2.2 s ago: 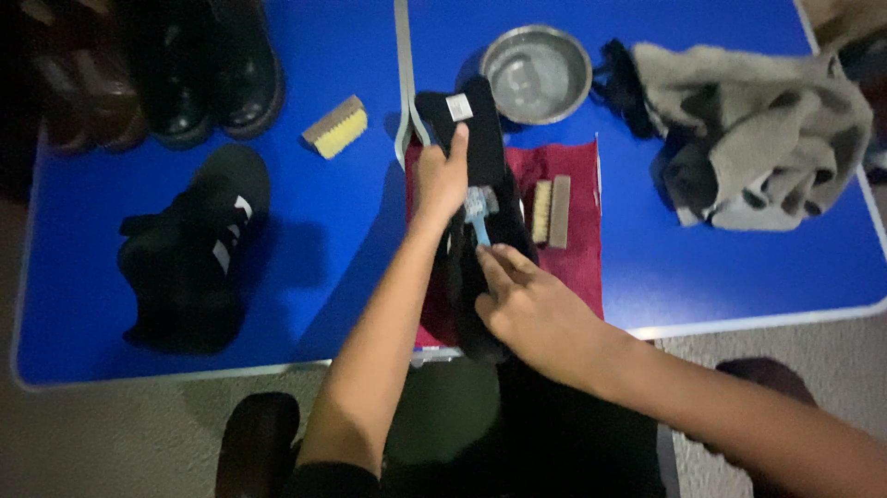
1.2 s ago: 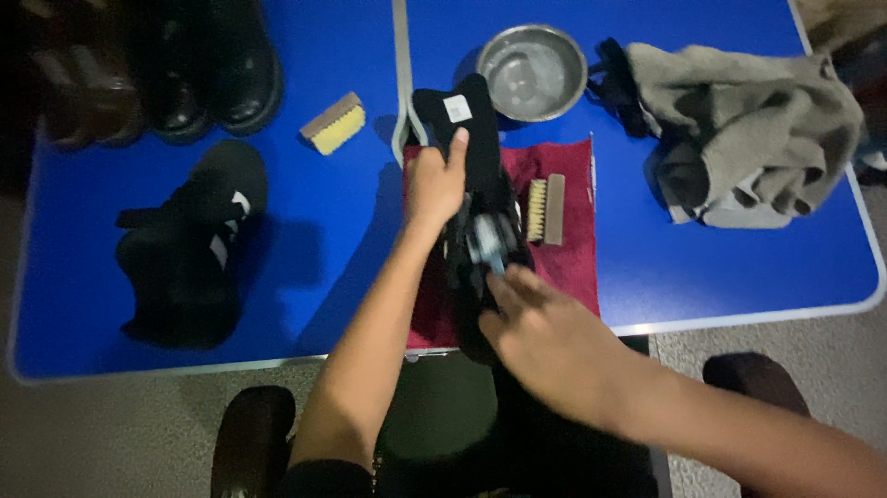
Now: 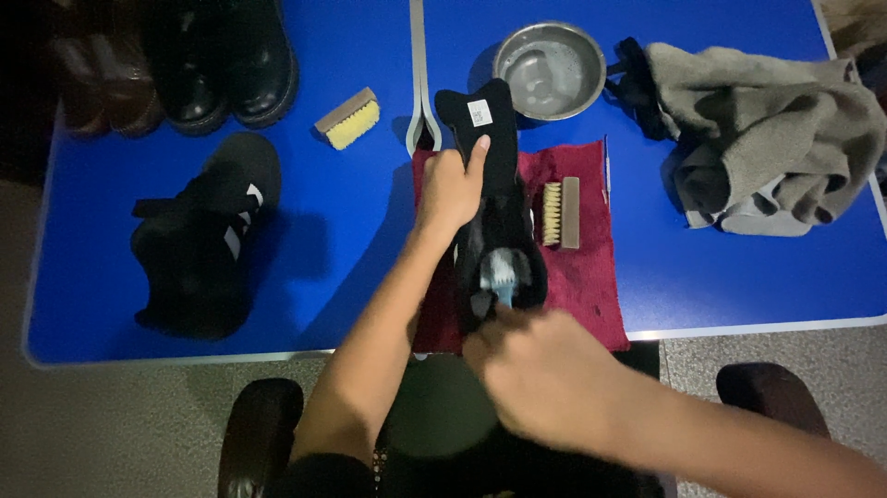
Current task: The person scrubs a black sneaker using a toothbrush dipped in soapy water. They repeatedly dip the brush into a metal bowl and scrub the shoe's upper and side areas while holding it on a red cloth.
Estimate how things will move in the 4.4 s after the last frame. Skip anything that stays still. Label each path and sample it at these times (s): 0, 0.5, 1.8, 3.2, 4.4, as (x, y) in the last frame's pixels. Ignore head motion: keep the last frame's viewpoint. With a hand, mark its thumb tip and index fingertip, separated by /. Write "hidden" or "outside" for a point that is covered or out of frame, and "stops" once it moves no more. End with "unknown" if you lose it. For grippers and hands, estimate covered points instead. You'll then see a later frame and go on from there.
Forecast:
light blue long-handled brush: (504, 295) (508, 300) (495, 264) (497, 275) (482, 239)
black sneaker with white tongue label: (493, 224) (493, 223) (490, 227) (489, 229) (481, 238)
left hand: (481, 136)/(468, 175) (483, 136)/(467, 172) (484, 137)/(469, 172) (459, 246)/(447, 210) (424, 240)/(425, 203)
right hand: (480, 378)/(493, 374) (499, 378)/(488, 394) (478, 352)/(518, 372) (538, 327)/(530, 305) (525, 308)/(507, 269)

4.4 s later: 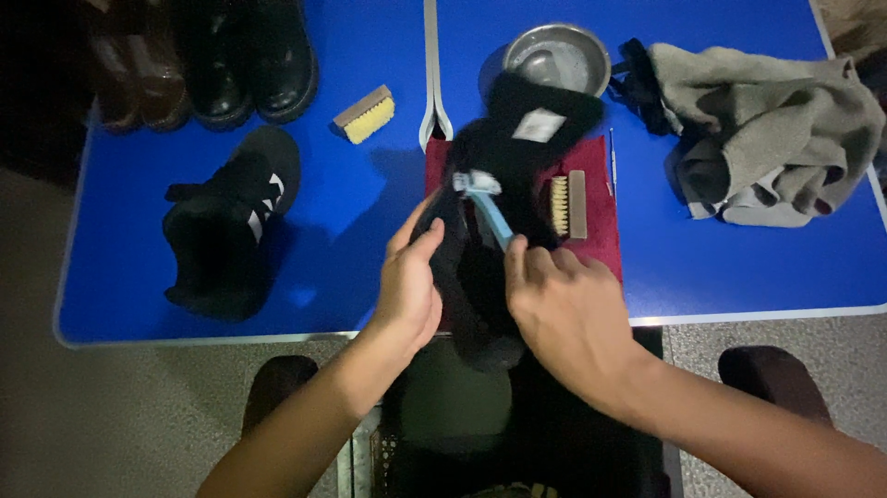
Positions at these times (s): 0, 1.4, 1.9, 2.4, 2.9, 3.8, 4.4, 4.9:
light blue long-handled brush: (493, 219) (520, 281) (588, 85) (579, 82) (582, 96) (618, 72) (598, 69) (636, 39)
black sneaker with white tongue label: (492, 221) (478, 231) stops
left hand: (438, 222)/(439, 189) (472, 166)/(437, 192) (455, 155)/(436, 189) stops
right hand: (534, 284)/(517, 247) (594, 315)/(582, 302) (641, 111)/(630, 107) (602, 105)/(608, 104) (624, 96)/(616, 125) (649, 110)/(658, 101) (625, 123)/(625, 92) (643, 109)/(642, 74)

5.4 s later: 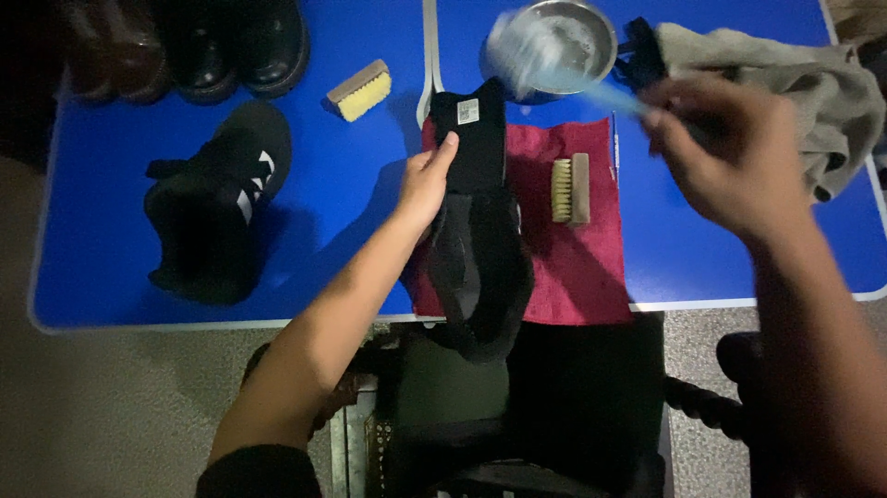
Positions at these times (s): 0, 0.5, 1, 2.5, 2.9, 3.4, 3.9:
light blue long-handled brush: (589, 87) (493, 239) (480, 249) (479, 231) (480, 227) (484, 238) (491, 269)
left hand: (452, 137)/(433, 170) (448, 139)/(444, 171) (447, 138)/(452, 167) (445, 136)/(451, 176) (446, 134)/(450, 169) (440, 134)/(449, 169) (440, 135)/(454, 159)
right hand: (646, 116)/(641, 110) (526, 269)/(517, 261) (504, 301)/(496, 272) (501, 286)/(489, 253) (507, 287)/(491, 253) (515, 300)/(497, 265) (521, 335)/(506, 296)

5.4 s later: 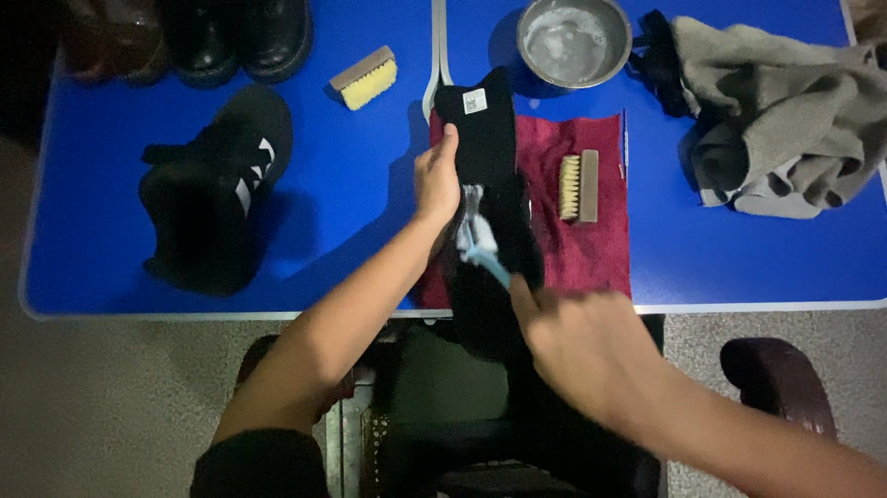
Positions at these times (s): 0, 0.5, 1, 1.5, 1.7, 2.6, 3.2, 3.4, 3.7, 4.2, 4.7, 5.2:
light blue long-handled brush: (496, 268) (495, 256) (498, 270) (491, 223) (502, 293) (498, 297) (490, 241) (501, 289) (500, 291) (497, 267) (491, 225) (495, 247)
left hand: (451, 131)/(452, 172) (448, 131)/(448, 171) (447, 131)/(451, 170) (443, 129)/(451, 145) (444, 131)/(454, 171) (449, 131)/(442, 172) (449, 131)/(451, 169) (447, 130)/(446, 172) (450, 129)/(441, 169) (451, 131)/(443, 172) stops
right hand: (544, 327)/(516, 277) (539, 307)/(521, 292) (532, 310)/(519, 290) (516, 281)/(508, 256) (543, 348)/(521, 313) (532, 355)/(520, 331) (516, 294)/(503, 270) (524, 354)/(506, 310) (534, 340)/(530, 344) (528, 322)/(517, 285) (527, 286)/(513, 259) (529, 313)/(513, 277)

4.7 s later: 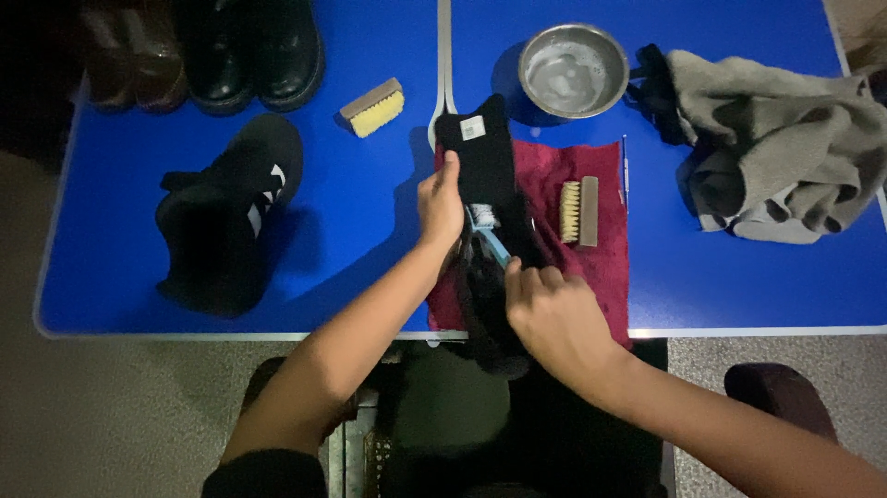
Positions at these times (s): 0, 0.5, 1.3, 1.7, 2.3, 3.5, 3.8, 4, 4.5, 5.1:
light blue long-handled brush: (495, 246) (498, 268) (499, 272) (502, 280) (503, 279) (510, 291) (511, 320) (503, 260) (510, 309) (502, 265)
right hand: (530, 306)/(517, 279) (532, 333)/(516, 297) (537, 335)/(516, 301) (538, 346)/(516, 305) (538, 332)/(518, 298) (553, 336)/(541, 320) (555, 365)/(536, 329) (539, 319)/(523, 287) (555, 362)/(530, 328) (541, 322)/(525, 291)

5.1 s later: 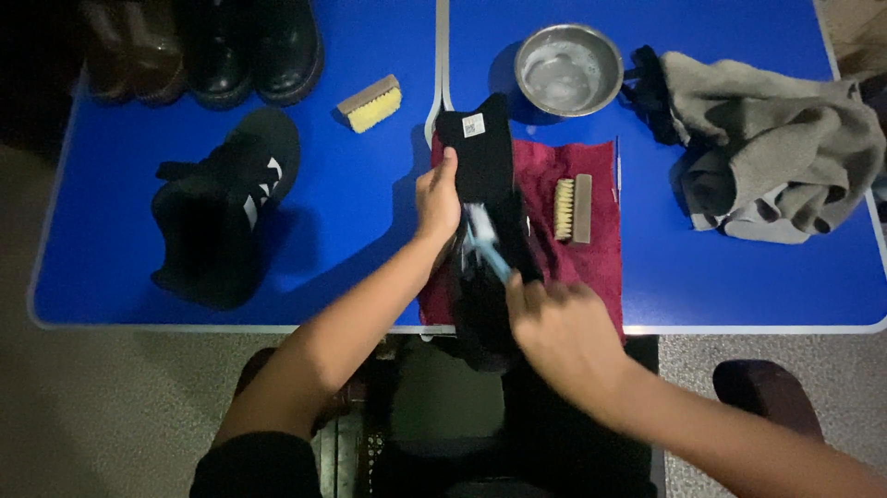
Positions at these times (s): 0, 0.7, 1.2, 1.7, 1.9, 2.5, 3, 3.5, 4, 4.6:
light blue long-handled brush: (493, 257) (502, 330) (502, 323) (499, 286) (495, 294) (501, 260) (487, 258) (491, 300) (528, 263) (494, 286)
left hand: (448, 149)/(450, 187) (447, 149)/(457, 179) (444, 150)/(459, 179) (444, 151)/(449, 187) (441, 152)/(460, 168) (490, 220)/(440, 191) (449, 265)/(442, 209) (445, 263)/(442, 211) (452, 261)/(443, 208) (456, 278)/(451, 219)
right hand: (531, 313)/(516, 283) (555, 378)/(525, 339) (554, 374)/(530, 338) (546, 341)/(525, 304) (547, 364)/(519, 318) (553, 307)/(530, 275) (534, 324)/(517, 287) (545, 363)/(516, 318) (601, 319)/(571, 275) (532, 338)/(528, 327)

